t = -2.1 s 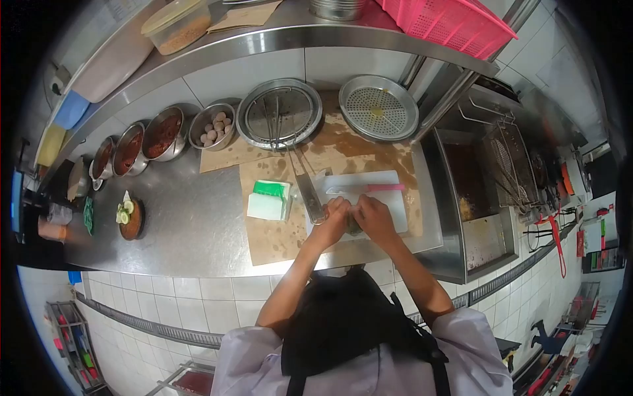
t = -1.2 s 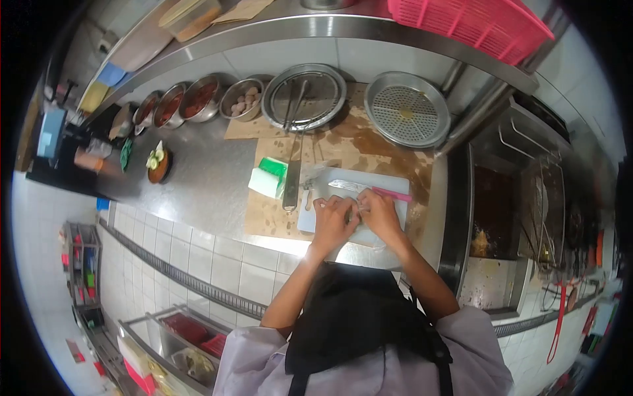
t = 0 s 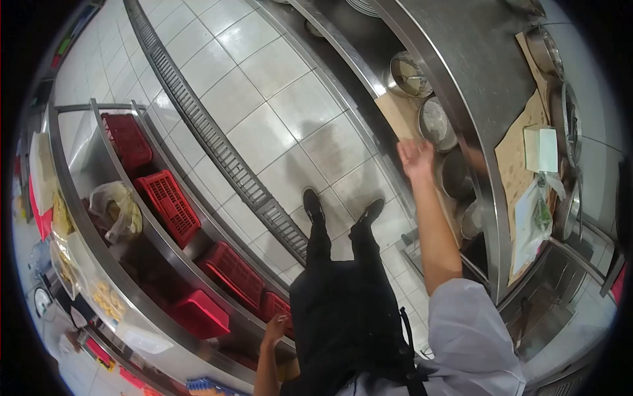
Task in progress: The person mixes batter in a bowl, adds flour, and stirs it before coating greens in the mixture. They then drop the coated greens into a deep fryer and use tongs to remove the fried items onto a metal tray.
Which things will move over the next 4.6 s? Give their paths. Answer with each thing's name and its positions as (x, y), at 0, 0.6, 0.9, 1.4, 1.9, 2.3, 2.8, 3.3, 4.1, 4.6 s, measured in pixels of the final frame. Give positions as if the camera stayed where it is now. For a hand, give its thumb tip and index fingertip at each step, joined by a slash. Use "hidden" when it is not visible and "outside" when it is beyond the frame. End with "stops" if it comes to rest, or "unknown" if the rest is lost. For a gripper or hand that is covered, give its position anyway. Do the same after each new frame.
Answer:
small steel bowl of batter: (409, 74) (386, 86) (418, 221) (556, 163) (552, 145) (548, 128) (535, 101) (530, 95) (524, 86) (524, 86)
metal fork: (413, 76) (392, 82) (405, 190) (547, 140) (536, 128) (565, 133) (546, 115) stops
steel bowl of cloudy water: (456, 175) (456, 175) hidden hidden hidden hidden hidden (456, 177) (509, 279) (616, 161)
left hand: (286, 319)/(284, 316) (283, 283)/(281, 277) (323, 259)/(321, 223) (548, 137)/(522, 122) (533, 144)/(525, 120) (530, 123)/(524, 104) (516, 85)/(508, 70) (303, 228)/(303, 225) (427, 144)/(428, 143) (535, 38)/(526, 43)
right hand: (427, 140)/(418, 140) (388, 110)/(387, 109) (420, 242)/(420, 241) (543, 188)/(537, 186) (549, 102)/(550, 94) (574, 125)/(573, 125) (568, 186)/(564, 183) (450, 190)/(445, 188) (487, 297)/(492, 289) (593, 208)/(595, 206)

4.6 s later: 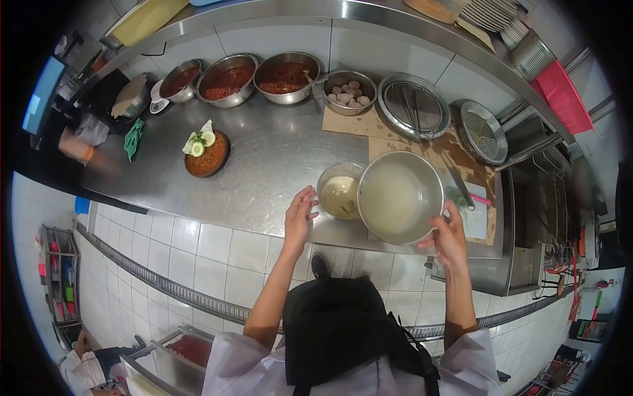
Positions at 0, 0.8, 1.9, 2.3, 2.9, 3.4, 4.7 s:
metal fork: (350, 206) (350, 206) (350, 206) (350, 206) (353, 188) (362, 182) (363, 193)
steel bowl of cloudy water: (401, 197) (375, 169) (358, 159) (275, 174) (270, 186) stops
left hand: (306, 196)/(312, 187) (294, 197)/(307, 194) (274, 262)/(280, 274) (277, 309)/(278, 311) (289, 279)/(291, 283) (335, 211)/(319, 192) (333, 210)/(319, 189)
right hand: (431, 218)/(436, 209) (410, 181)/(414, 176) (392, 178)/(397, 171) (299, 192)/(307, 186) (349, 182)/(347, 169) (370, 191)/(372, 191) (370, 194)/(371, 194)

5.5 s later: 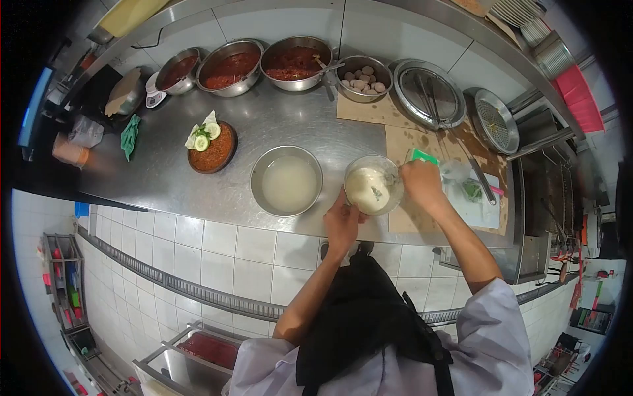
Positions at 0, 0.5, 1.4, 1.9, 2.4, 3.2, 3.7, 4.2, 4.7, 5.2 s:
metal fork: (387, 184) (375, 180) (375, 176) (386, 169) (376, 168) hidden hidden hidden hidden (395, 181)
right hand: (402, 177)/(404, 176) (387, 189)/(388, 188) (391, 175)/(392, 174) (399, 168)/(400, 167) (393, 165)/(393, 164) (384, 179)/(389, 178) (384, 184)/(388, 182) (388, 176)/(391, 171) (383, 164)/(384, 160) (402, 171)/(404, 168)

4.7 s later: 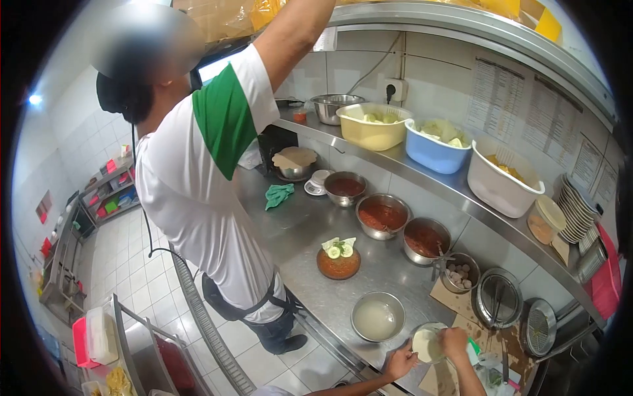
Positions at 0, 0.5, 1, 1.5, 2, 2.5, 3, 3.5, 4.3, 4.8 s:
left hand: (417, 353)/(415, 338) (416, 352)/(415, 338) (417, 354)/(415, 338) (418, 355)/(417, 338) (419, 355)/(419, 341) (419, 353)/(417, 339) (421, 355)/(418, 339) (420, 354)/(418, 339) (415, 357)/(413, 343) (329, 352)/(331, 351)
right hand: (442, 338)/(444, 336) (454, 345)/(456, 344) (446, 345)/(446, 343) (446, 345)/(446, 343) (449, 341)/(449, 341) (454, 341)/(454, 345) (454, 337)/(453, 337) (452, 338)/(451, 338) (444, 348)/(446, 347) (386, 340)/(388, 340)

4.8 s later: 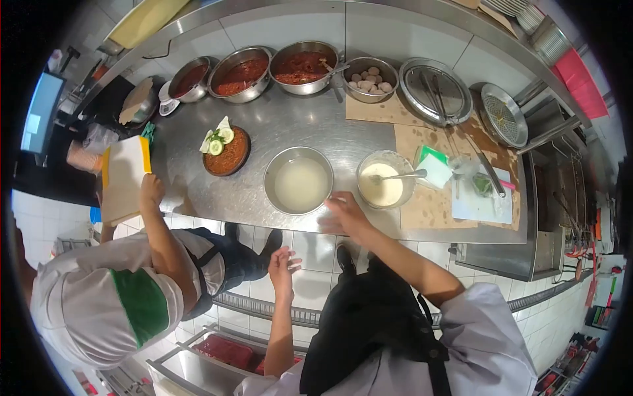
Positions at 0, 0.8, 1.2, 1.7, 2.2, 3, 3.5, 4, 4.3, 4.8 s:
steel bowl of cloudy water: (299, 180) (388, 289) (424, 273) (424, 223) hidden hidden hidden hidden hidden hidden
steel bowl of flour: hidden hidden (383, 227) (383, 227) (399, 234) (448, 257) (430, 146) (418, 144) (411, 148) (405, 153)
left hand: (282, 252)/(285, 248) (355, 332)/(353, 335) (359, 335)/(355, 333) (343, 349)/(340, 345) (351, 348)/(349, 343) (341, 316)/(344, 312) (313, 272)/(311, 272) (316, 287)/(316, 287) (315, 284)/(314, 284) (313, 292)/(314, 290)
right hand: (322, 206)/(329, 201) (417, 295)/(420, 290) (437, 285)/(440, 283) (430, 231)/(433, 229) (394, 226)/(392, 223) (474, 259)/(474, 261) (464, 156)/(467, 158) (453, 154)/(454, 145) (446, 158)/(449, 146) (440, 161)/(444, 153)

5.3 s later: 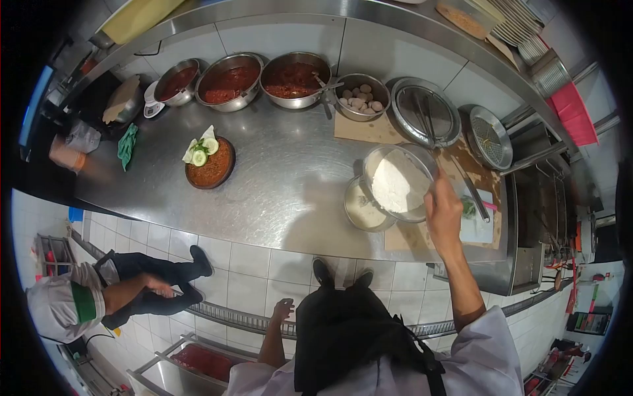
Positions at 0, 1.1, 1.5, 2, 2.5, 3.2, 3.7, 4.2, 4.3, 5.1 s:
small steel bowl of batter: (370, 204) (370, 204) (370, 204) (370, 204) (370, 204) (370, 204) (374, 198) (350, 221) (346, 232) (268, 382)
metal fork: (378, 200) (378, 200) (378, 200) (378, 200) (378, 200) (378, 200) (381, 205) (347, 276) (340, 291) (277, 393)
steel bowl of flour: (399, 183) (393, 181) (385, 182) (434, 196) (381, 300) hidden hidden hidden hidden hidden
left hand: (291, 300)/(292, 300) (288, 303)/(288, 301) (296, 319)/(295, 316) (295, 318)/(294, 316) (314, 334)/(316, 328) (288, 334)/(285, 332) (359, 219)/(350, 203) (351, 258)/(338, 244) (346, 269)/(330, 255) outside
right hand: (429, 191)/(435, 185) (423, 188)/(429, 184) (412, 188)/(417, 179) (462, 213)/(462, 207) (402, 305)/(403, 302) (359, 264)/(357, 263) (395, 206)/(392, 186) (366, 211)/(364, 205) (354, 230)/(354, 225) outside/(269, 392)

